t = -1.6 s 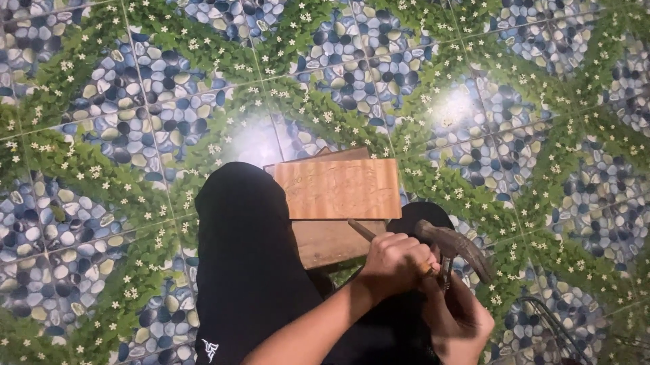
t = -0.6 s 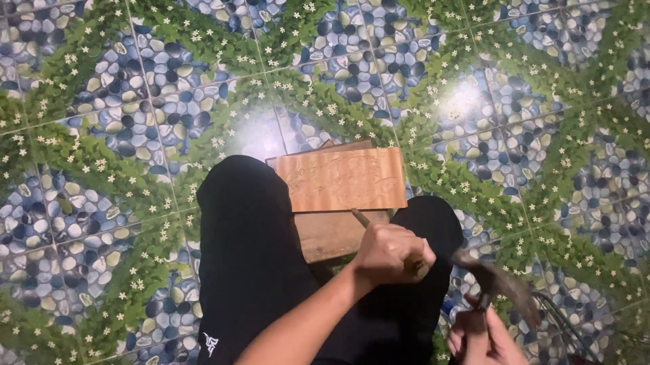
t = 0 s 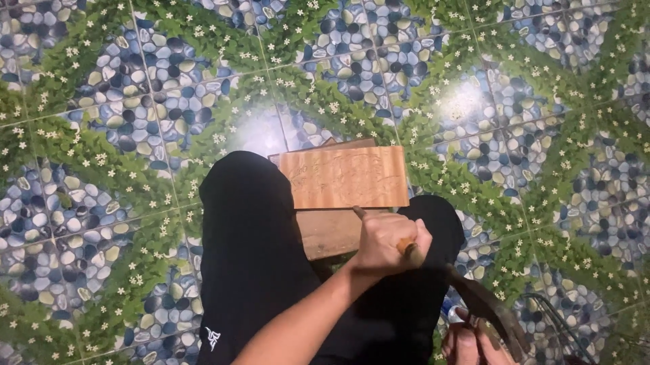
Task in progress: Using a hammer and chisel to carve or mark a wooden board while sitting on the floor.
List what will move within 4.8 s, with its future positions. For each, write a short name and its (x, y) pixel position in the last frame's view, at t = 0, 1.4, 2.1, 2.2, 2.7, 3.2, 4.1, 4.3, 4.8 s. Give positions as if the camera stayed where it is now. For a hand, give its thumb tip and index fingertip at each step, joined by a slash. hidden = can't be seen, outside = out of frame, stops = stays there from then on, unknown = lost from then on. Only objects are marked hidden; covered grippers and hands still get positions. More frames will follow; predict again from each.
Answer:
claw hammer: (477, 314) (465, 286) (488, 302) (482, 298) (488, 296) (486, 295) (487, 308) (461, 311) (471, 317)
left hand: (419, 223)/(394, 250) (429, 231)/(421, 244) (416, 226)/(396, 251) (412, 224)/(393, 252) (419, 232)/(396, 258) (415, 227)/(395, 250) (416, 230)/(399, 250) (414, 232)/(399, 252) (407, 221)/(393, 247)
right hand: (471, 321)/(444, 329) (453, 305)/(451, 290) (478, 307)/(464, 296) (472, 307)/(462, 292) (478, 307)/(467, 292) (476, 305)/(466, 293) (478, 316)/(467, 301) (451, 321)/(436, 333) (443, 314)/(436, 310)

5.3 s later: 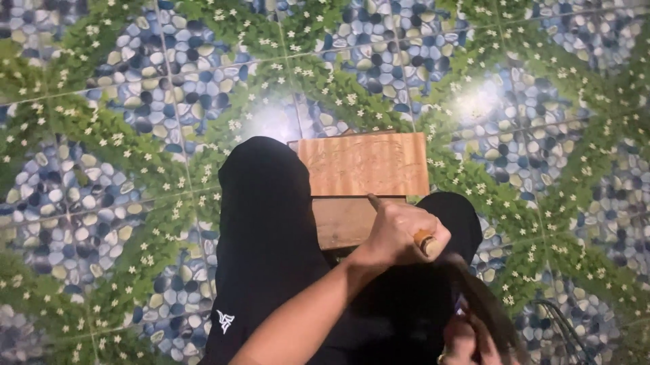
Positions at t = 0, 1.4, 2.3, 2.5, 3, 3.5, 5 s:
claw hammer: (472, 307) (516, 299) (520, 299) (521, 299) (525, 305) (485, 305) (410, 129)
left hand: (421, 238)/(410, 244) (445, 217)/(426, 238) (443, 216)/(425, 238) (445, 217)/(424, 239) (445, 216)/(426, 236) (440, 224)/(436, 240) (445, 212)/(428, 231)
right hand: (468, 318)/(452, 298) (505, 306)/(492, 295) (509, 307)/(496, 294) (509, 306)/(495, 295) (512, 312)/(499, 299) (473, 316)/(463, 308) (410, 140)/(411, 127)

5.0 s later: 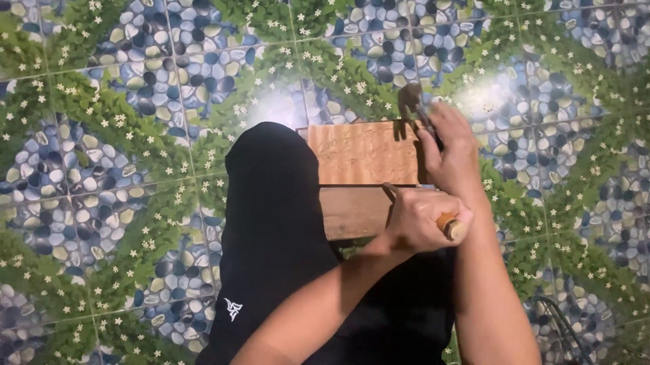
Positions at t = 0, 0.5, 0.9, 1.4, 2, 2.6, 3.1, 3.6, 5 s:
claw hammer: (422, 118) (392, 155) (397, 162) (527, 218) (505, 280) (523, 254) (519, 229) (506, 217) (520, 238)
wood-handled chisel: (421, 209) (411, 227) (415, 240) (429, 234) (432, 227) (438, 224) (439, 217) (433, 212) (405, 189)
light carved wooden board: (374, 153) (361, 174) (368, 179) stops
left hand: (459, 205)/(440, 224) (453, 227)/(429, 243) (467, 249)/(435, 260) (474, 253)/(456, 257) (482, 229)/(456, 246) (463, 249)/(485, 228) (491, 229)/(485, 225) (477, 213)/(474, 211) (444, 194)/(436, 192)
right hand: (422, 130)/(423, 116) (389, 167)/(387, 152) (393, 172)/(395, 161) (509, 233)/(511, 215) (486, 297)/(482, 286) (492, 249)/(496, 259) (495, 228)/(497, 231) (488, 221)/(482, 222) (518, 248)/(495, 241)

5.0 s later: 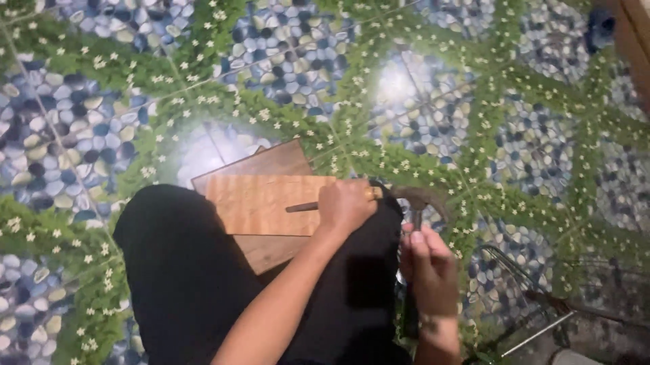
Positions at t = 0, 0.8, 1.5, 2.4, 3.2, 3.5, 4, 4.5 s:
claw hammer: (416, 225) (430, 218) (423, 207) (426, 204) (427, 203) (428, 202) (420, 201) (417, 191)
left hand: (367, 198)/(361, 197) (371, 197)/(366, 197) (379, 190)/(370, 188) (377, 189)/(369, 188) (371, 189)/(365, 187) (371, 188)/(365, 187) (368, 185)/(362, 184) (364, 184)/(359, 182)
right hand: (414, 234)/(400, 232) (428, 222)/(410, 225) (424, 212)/(407, 211) (428, 208)/(411, 207) (428, 209)/(409, 207) (429, 208)/(410, 207) (421, 207)/(404, 206) (418, 195)/(402, 195)

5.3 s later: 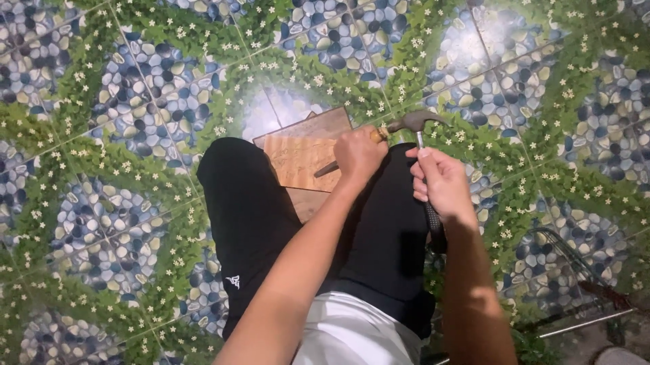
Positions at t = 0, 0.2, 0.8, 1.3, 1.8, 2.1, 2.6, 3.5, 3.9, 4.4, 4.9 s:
claw hammer: (420, 147) (423, 149) (445, 173) (444, 165) (438, 163) (438, 161) stops
wood-handled chisel: (351, 154) (352, 155) (369, 159) (367, 160) (365, 159) (364, 159) (362, 158) (358, 157) stops
left hand: (380, 146)/(373, 144) (380, 148)/(372, 146) (400, 155)/(393, 154) (396, 155)/(393, 153) (394, 153)/(390, 150) (392, 153)/(387, 150) (388, 151)/(383, 150) (386, 151)/(380, 150) stops
right hand: (422, 153)/(406, 155) (425, 154)/(409, 156) (447, 179)/(430, 177) (445, 169)/(428, 168) (440, 168)/(424, 168) (439, 166)/(423, 166) stops

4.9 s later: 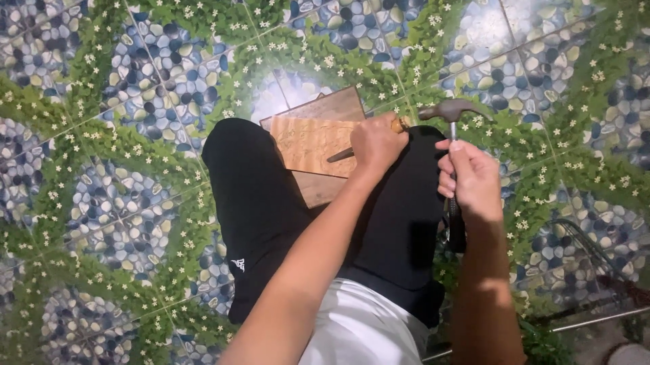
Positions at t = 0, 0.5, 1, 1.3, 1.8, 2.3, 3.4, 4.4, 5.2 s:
claw hammer: (453, 139) (452, 139) (446, 144) (450, 147) (456, 157) (460, 158) (450, 162) (450, 158) (448, 154)
left hand: (397, 134)/(391, 135) (397, 133)/(392, 135) (396, 137)/(390, 135) (411, 141)/(402, 141) (413, 140)/(404, 142) (416, 140)/(404, 142) (410, 143)/(399, 142) stops
right hand: (455, 146)/(437, 146) (454, 146)/(438, 146) (447, 150)/(432, 150) (452, 153)/(434, 154) (459, 160)/(440, 162) (462, 165)/(444, 165) (454, 166)/(435, 167) (453, 163)/(434, 163) (452, 159)/(432, 160)

